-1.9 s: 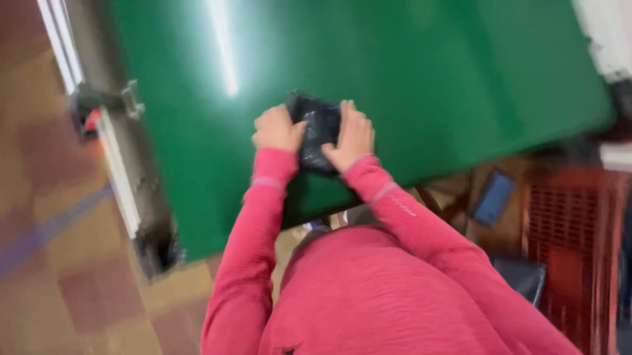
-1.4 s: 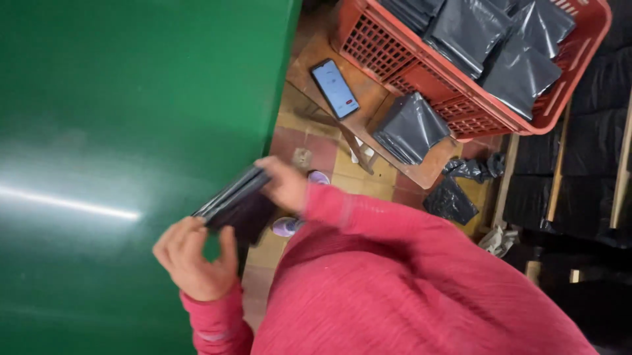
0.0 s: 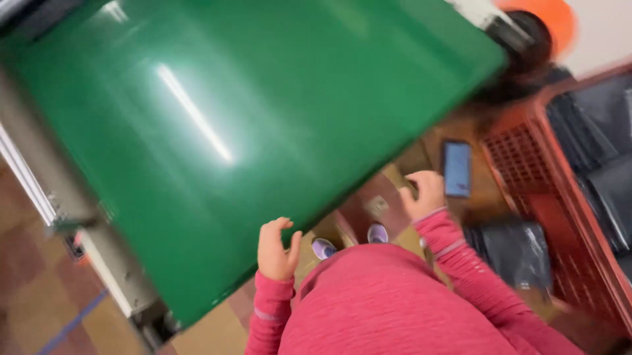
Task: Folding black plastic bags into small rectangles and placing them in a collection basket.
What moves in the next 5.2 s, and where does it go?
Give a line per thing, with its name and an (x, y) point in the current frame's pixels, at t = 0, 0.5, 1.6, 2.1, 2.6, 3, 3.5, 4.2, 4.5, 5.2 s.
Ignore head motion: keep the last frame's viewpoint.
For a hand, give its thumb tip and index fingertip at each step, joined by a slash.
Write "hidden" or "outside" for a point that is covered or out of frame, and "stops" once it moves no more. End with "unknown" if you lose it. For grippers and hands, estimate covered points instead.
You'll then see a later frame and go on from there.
black plastic bag: (39, 14) (39, 14) (215, 198) (210, 200) (198, 202) (193, 189) (186, 154) (170, 133) (165, 154) (225, 179)
left hand: (297, 233)/(286, 220) (236, 256)/(224, 251) (232, 227)/(229, 218) (238, 226)/(236, 217) (243, 254)/(240, 246) (242, 262)/(227, 244) (161, 186)/(158, 179) (134, 158)/(171, 149) (115, 191)/(151, 174) (196, 182)/(217, 199)
right hand: (404, 189)/(409, 179) (287, 219)/(282, 207) (332, 206)/(330, 212) (304, 221)/(292, 198) (301, 220)/(283, 202) (287, 190)/(284, 185) (240, 105)/(240, 100) (187, 106)/(175, 97) (220, 157)/(211, 154) (252, 196)/(249, 192)

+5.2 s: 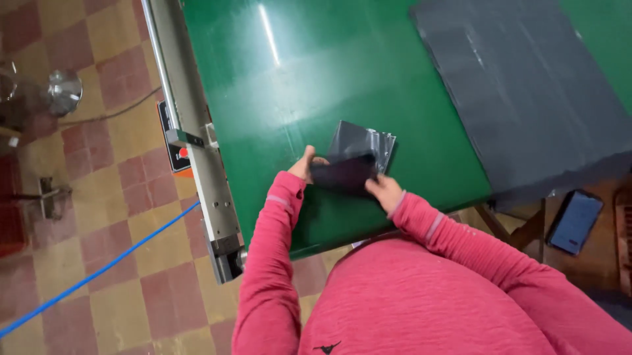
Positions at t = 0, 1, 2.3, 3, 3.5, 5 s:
black plastic bag: (355, 160) (351, 158) (351, 158) (351, 158) (351, 158) (520, 193)
black plastic bag: (518, 94) (513, 81) (489, 85) (508, 95) (522, 107) (473, 186)
left hand: (317, 152)/(332, 175) (529, 185)/(545, 179) (415, 76)/(440, 72) (486, 143)/(475, 140) (525, 78)/(503, 73) (547, 203)/(568, 193)
right hand: (367, 183)/(361, 177) (544, 197)/(560, 180) (582, 62)/(577, 57) (508, 138)/(506, 113) (553, 116)/(542, 107) (534, 206)/(560, 184)

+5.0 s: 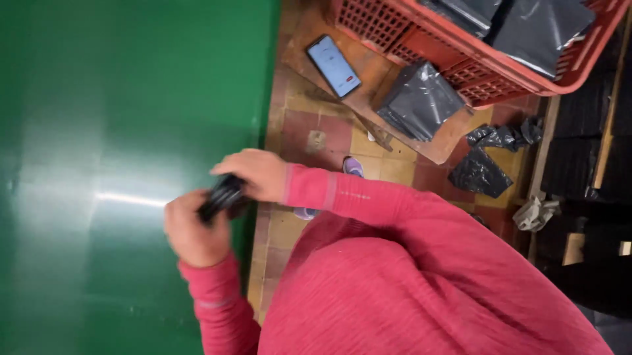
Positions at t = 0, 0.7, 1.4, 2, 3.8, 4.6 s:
stack of folded black bags: hidden (425, 141) (400, 153) outside hidden hidden
black plastic bag: (225, 195) (439, 120) (401, 144) outside hidden hidden
black plastic bag: hidden hidden hidden hidden (134, 226) (95, 294)
left hand: (218, 205)/(205, 197) (427, 120)/(414, 94) (389, 140)/(380, 125) outside (443, 77)/(443, 47) (236, 280)/(222, 280)
right hand: (241, 186)/(216, 171) (446, 129)/(452, 124) (417, 141)/(401, 146) outside (542, 0)/outside (234, 211)/(215, 215)

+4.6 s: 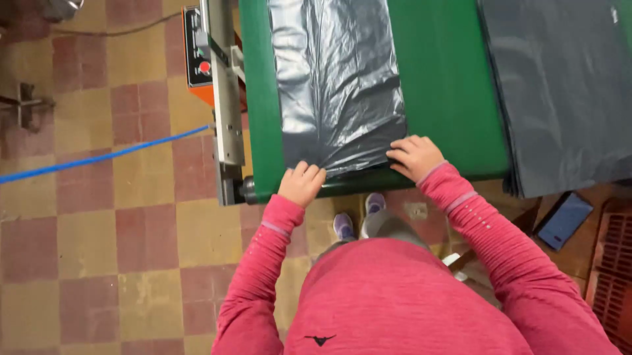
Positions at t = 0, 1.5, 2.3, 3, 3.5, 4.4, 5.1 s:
black plastic bag: (338, 79) (345, 104) (387, 131) (417, 145) (418, 151) stops
black plastic bag: (563, 89) (563, 89) (563, 89) (563, 89) (523, 108) (492, 124) (527, 126)
left hand: (321, 181)/(323, 169) (262, 94)/(303, 95) (351, 181)/(349, 172) (469, 194)/(493, 168) (595, 169)/(594, 155) (475, 63)/(496, 71) (540, 152)/(527, 148)
right hand: (393, 167)/(389, 152) (382, 77)/(379, 64) (363, 181)/(355, 165) (475, 235)/(472, 223) outside outside (551, 156)/(559, 132)

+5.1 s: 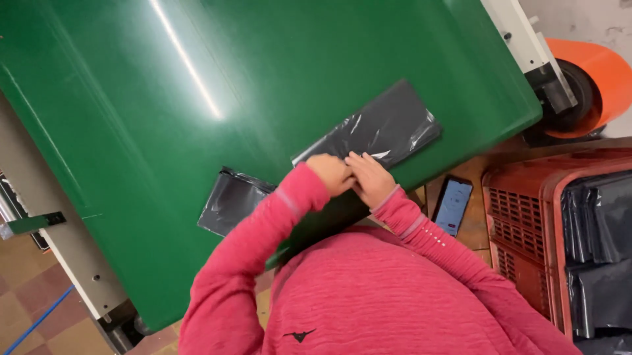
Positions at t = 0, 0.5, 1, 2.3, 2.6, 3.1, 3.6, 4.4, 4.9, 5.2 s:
black plastic bag: (373, 133) (402, 140) (286, 180) (607, 272) hidden hidden hidden hidden hidden hidden
black plastic bag: hidden hidden hidden (198, 159) (198, 159) (138, 258) (91, 254) (160, 200) (162, 193) (156, 211)
left hand: (352, 175)/(345, 172) (368, 138)/(358, 122) (229, 211)/(205, 198) (375, 281)/(379, 262) (258, 280)/(238, 261) (155, 295)/(154, 283) (159, 315)/(159, 304) (98, 193)/(93, 190) (117, 203)/(136, 194) (78, 227)/(126, 205)
right hand: (355, 181)/(347, 161) (400, 171)/(402, 167) (267, 213)/(271, 195) (627, 295)/outside (408, 274)/(415, 260) (267, 263)/(274, 259) (222, 259)/(228, 236) (206, 128)/(216, 144) (171, 140)/(162, 131) (208, 210)/(198, 207)

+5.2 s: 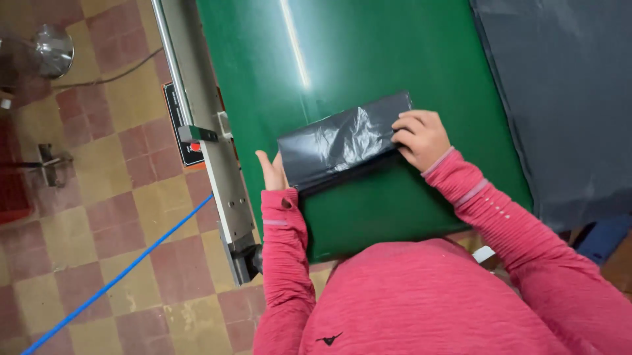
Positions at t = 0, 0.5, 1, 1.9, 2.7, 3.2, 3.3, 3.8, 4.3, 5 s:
black plastic bag: (346, 141) (355, 156) (364, 146) (337, 152) (337, 152) (337, 152) (337, 152) (337, 152) (337, 152) (368, 150)
black plastic bag: (563, 104) (563, 104) (563, 104) (513, 70) (459, 52) (459, 61) (466, 56) (495, 54) (520, 71) (392, 123)
left hand: (257, 151)/(290, 137) (329, 203)/(327, 199) (341, 152)/(329, 147) (554, 169)/(584, 155) (427, 5)/(419, 7) (395, 36)/(431, 24) (397, 40)/(423, 34) (502, 94)/(491, 93) (525, 52)/(501, 45) (360, 143)/(343, 131)
right hand: (400, 145)/(397, 140) (340, 211)/(329, 194) (385, 165)/(382, 163) (593, 177)/(589, 158) outside outside (544, 10)/(540, 4) (509, 99)/(497, 81) (554, 82)/(538, 80) (400, 156)/(400, 132)

